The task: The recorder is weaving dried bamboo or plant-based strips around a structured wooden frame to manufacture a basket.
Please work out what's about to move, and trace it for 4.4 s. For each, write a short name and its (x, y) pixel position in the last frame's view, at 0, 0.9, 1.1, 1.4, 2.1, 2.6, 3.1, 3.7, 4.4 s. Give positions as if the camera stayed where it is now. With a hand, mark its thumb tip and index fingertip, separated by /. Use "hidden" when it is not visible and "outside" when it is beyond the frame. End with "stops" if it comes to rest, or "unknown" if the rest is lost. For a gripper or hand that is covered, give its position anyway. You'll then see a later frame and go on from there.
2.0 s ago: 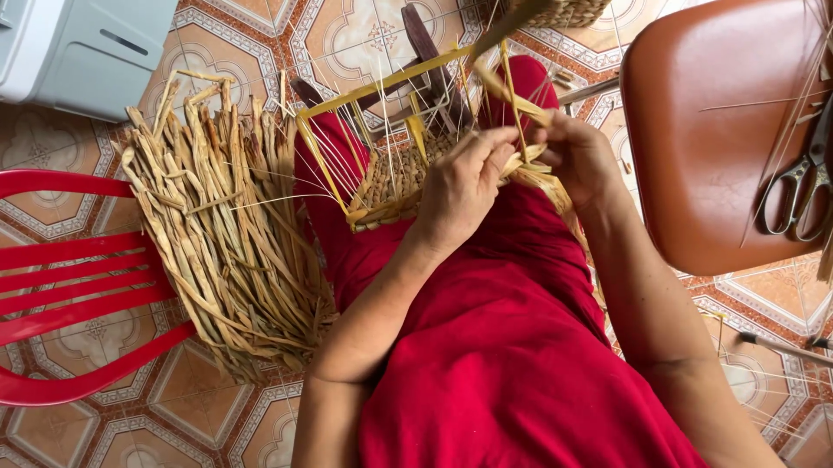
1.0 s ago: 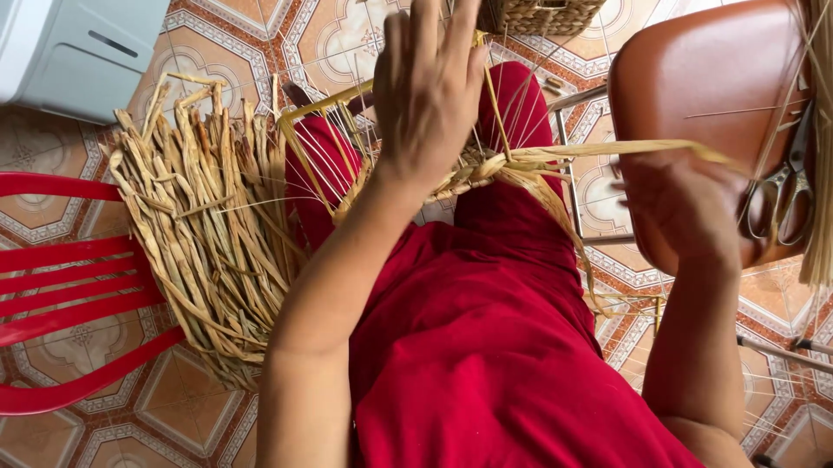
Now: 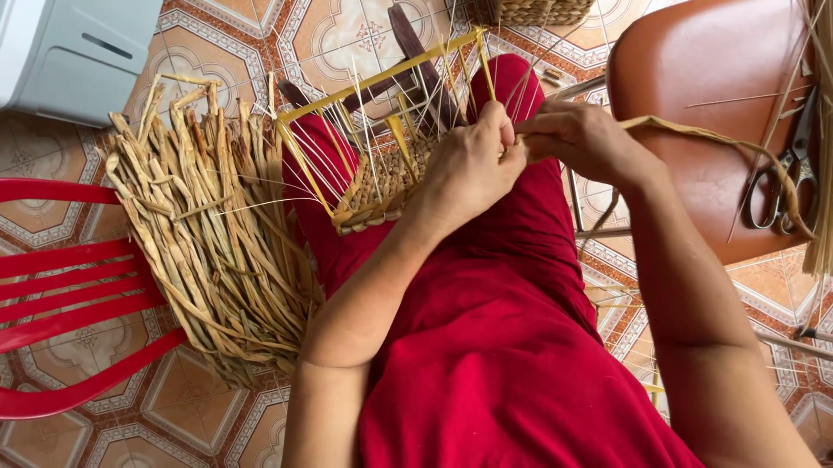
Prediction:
partly woven basket with yellow frame: (391, 137) (411, 79) (429, 113) (430, 120) (421, 112) (418, 114) (419, 110) (421, 108) (426, 109)
dried plant weaving strip: (683, 130) (476, 107) (470, 157) (472, 168) (443, 168) (429, 177) (453, 177) (472, 186) (446, 140)
dried plant weaving strip: (601, 218) (420, 151) (434, 172) (466, 176) (458, 195) (463, 240) (468, 234) (473, 230) (436, 187)
left hand: (530, 148)/(505, 137) (265, 142)/(252, 126) (318, 177)/(320, 155) (340, 191)/(338, 171) (330, 181)/(331, 168) (333, 191)/(333, 183) (344, 178)/(343, 175) (335, 173)/(345, 167) (357, 177)/(359, 172)
right hand: (532, 149)/(524, 133) (608, 72)/(561, 48) (541, 127)/(535, 103) (527, 135)/(548, 97) (366, 186)/(356, 179) (369, 149)/(372, 159) (339, 163)/(334, 170) (370, 177)/(370, 166) (396, 166)/(384, 145)

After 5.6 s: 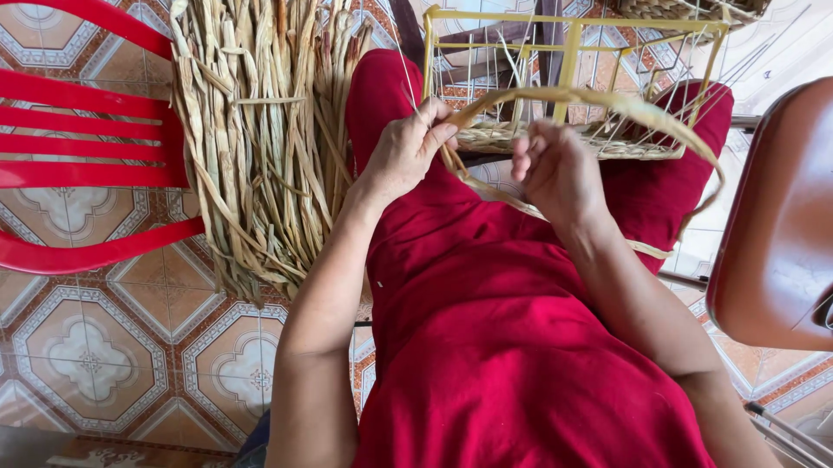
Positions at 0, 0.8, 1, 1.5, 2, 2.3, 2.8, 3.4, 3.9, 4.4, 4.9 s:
dried plant weaving strip: (599, 99) (627, 175) (630, 207) (611, 184) (645, 187) (630, 202) (644, 211) (532, 177) (690, 159) (608, 178) (657, 184)
dried plant weaving strip: (521, 204) (535, 202) (524, 196) (597, 230) (637, 155) (606, 135) (636, 148) (656, 183) (685, 197) (650, 204) (566, 178)
left hand: (452, 127)/(449, 122) (469, 129)/(475, 125) (470, 122)/(473, 129) (469, 134)/(459, 119) (482, 131)/(472, 131) (471, 132)/(464, 126) (485, 118)/(486, 116) (493, 145)/(487, 124) (498, 140)/(500, 135) (489, 139)/(492, 135) (511, 126)/(509, 134)
right hand: (540, 128)/(533, 133) (503, 117)/(508, 103) (522, 155)/(537, 142) (477, 182)/(498, 154) (510, 141)/(520, 125) (500, 136)/(498, 111) (557, 150)/(541, 141) (537, 158)/(552, 149) (552, 160)/(562, 155) (515, 136)/(521, 107) (557, 169)/(567, 135)

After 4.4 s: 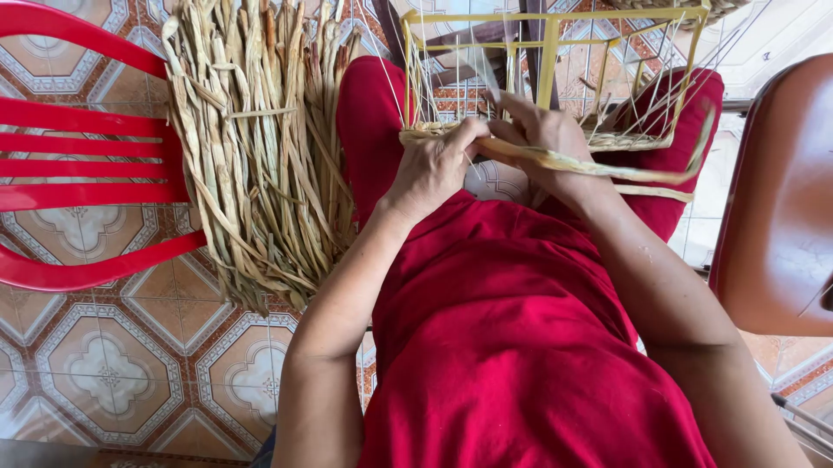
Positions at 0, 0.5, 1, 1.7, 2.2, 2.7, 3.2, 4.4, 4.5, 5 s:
dried plant weaving strip: (592, 168) (640, 171) (657, 165) (560, 177) (649, 207) (538, 168) (546, 168) (633, 191) stops
dried plant weaving strip: (638, 191) (554, 171) (532, 166) (542, 148) (619, 150) (553, 149) (561, 151) (510, 55) (512, 48) (555, 61)
left hand: (473, 136)/(475, 132) (496, 122)/(495, 130) (489, 127)/(489, 116) (512, 145)/(511, 131) (495, 136)/(495, 129) (511, 136)/(513, 130) (499, 125)/(493, 113) (520, 138)/(515, 131) (516, 126)/(516, 124) (524, 119)/(522, 113)
right hand: (500, 132)/(503, 103) (539, 162)/(546, 127) (543, 143)/(554, 140) (560, 154)/(566, 140) (537, 118)/(540, 113) (566, 150)/(577, 126) (579, 162)/(604, 161) (529, 98)/(542, 72) (546, 94)/(553, 71) (569, 91)/(570, 78)

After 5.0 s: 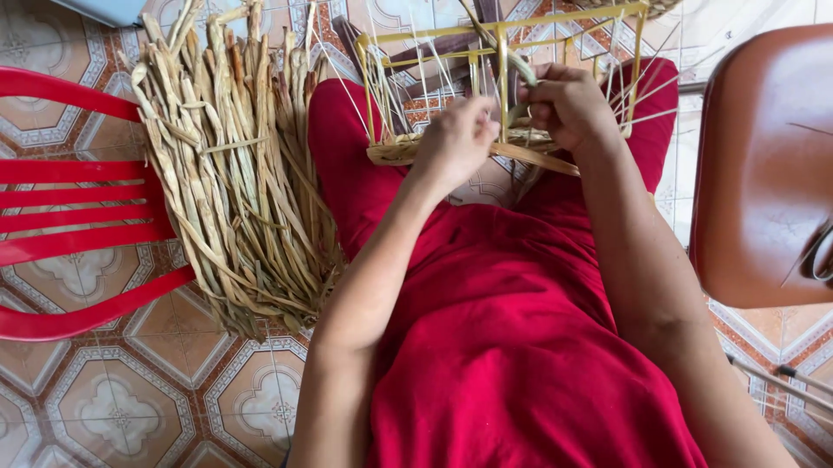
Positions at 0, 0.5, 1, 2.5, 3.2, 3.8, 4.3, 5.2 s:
partly woven basket with yellow frame: (501, 86) (493, 91) (498, 90) (495, 93) (488, 93) stops
dried plant weaving strip: (540, 159) (540, 159) (538, 163) (616, 122) (626, 132) (577, 154) (560, 153) (568, 174)
dried plant weaving strip: (514, 62) (499, 85) (517, 87) (543, 164) (547, 162) (555, 179) (625, 95) (609, 138)
left hand: (489, 123)/(487, 118) (482, 151)/(488, 129) (473, 164)/(466, 128) (511, 139)/(510, 129) (517, 138)/(517, 135) (507, 127)/(509, 125) (531, 145)/(522, 142) (539, 140)/(535, 135)
right hand: (531, 90)/(531, 78) (532, 100)/(523, 102) (564, 143)/(550, 142) (567, 184)/(559, 169) (611, 157)/(597, 144) (582, 183)/(591, 169) (570, 181)/(567, 166) (625, 131)/(607, 136)

